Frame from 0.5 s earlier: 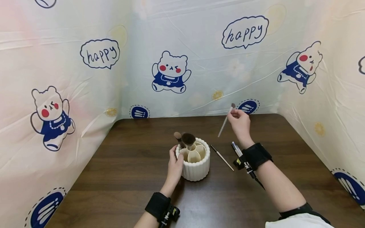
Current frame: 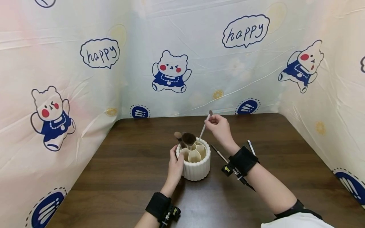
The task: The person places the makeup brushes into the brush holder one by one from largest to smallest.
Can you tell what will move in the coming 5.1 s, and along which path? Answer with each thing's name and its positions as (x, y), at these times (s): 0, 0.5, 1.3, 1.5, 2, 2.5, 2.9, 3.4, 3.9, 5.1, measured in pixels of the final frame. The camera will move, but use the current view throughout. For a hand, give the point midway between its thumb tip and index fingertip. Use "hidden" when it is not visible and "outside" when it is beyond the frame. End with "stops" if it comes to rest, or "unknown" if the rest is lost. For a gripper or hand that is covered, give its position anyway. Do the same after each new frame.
small fluffy brush with cream handle: (205, 125) (200, 140) (198, 141) (197, 141) (197, 140) (196, 137) stops
right hand: (201, 121) (194, 134) (192, 141) (192, 142) (192, 142) (201, 130) (224, 123) (245, 131) (247, 142) (248, 148)

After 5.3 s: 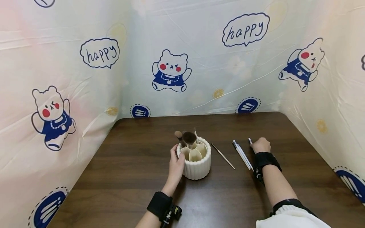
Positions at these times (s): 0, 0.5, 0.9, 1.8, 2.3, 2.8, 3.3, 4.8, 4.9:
slim lilac makeup brush: (252, 146) (255, 142) (240, 126) (209, 126) (203, 137) (199, 137) (198, 137) (191, 136) (191, 136)
right hand: (249, 146) (248, 134) (232, 114) (200, 120) (196, 131) (193, 135) (193, 137) (202, 149) (202, 149)

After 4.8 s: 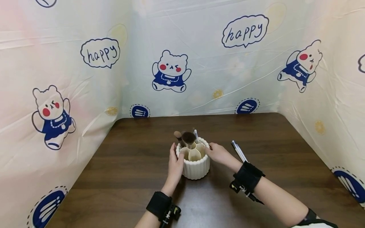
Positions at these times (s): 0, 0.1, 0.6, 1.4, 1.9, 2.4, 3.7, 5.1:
right hand: (201, 148) (201, 149) (200, 146) (201, 147) (202, 147) (203, 144) (203, 147) (233, 143)

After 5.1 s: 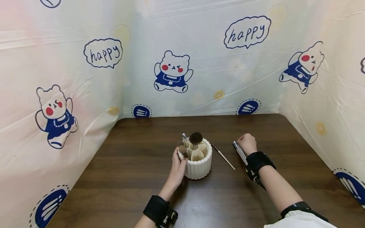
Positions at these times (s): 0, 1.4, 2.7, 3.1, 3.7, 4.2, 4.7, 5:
slim lilac makeup brush: (241, 154) (236, 147) (240, 127) (224, 120) (205, 126) (201, 132) (199, 132) (198, 132)
right hand: (234, 143) (233, 149) (237, 121) (221, 112) (201, 121) (196, 134) (195, 139) (195, 140)

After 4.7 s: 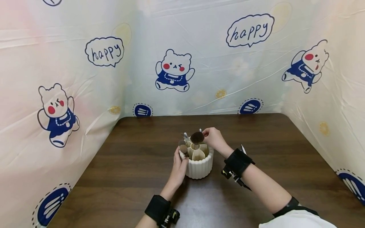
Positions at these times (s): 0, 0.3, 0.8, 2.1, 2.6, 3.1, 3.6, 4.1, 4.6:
right hand: (197, 138) (196, 139) (196, 141) (199, 134) (211, 138) (215, 149) (215, 151) stops

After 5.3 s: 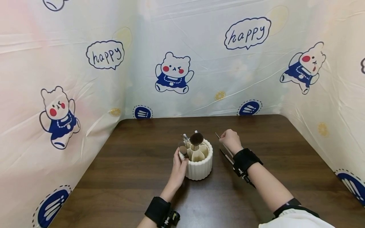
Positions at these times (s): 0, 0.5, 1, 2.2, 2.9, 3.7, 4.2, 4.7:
thin dark-tipped brush with beige handle: (225, 146) (218, 136) (211, 126) (201, 134) (201, 136) (199, 134) stops
right hand: (216, 141) (210, 128) (205, 119) (196, 135) (197, 141) (197, 138) (209, 135) (221, 150)

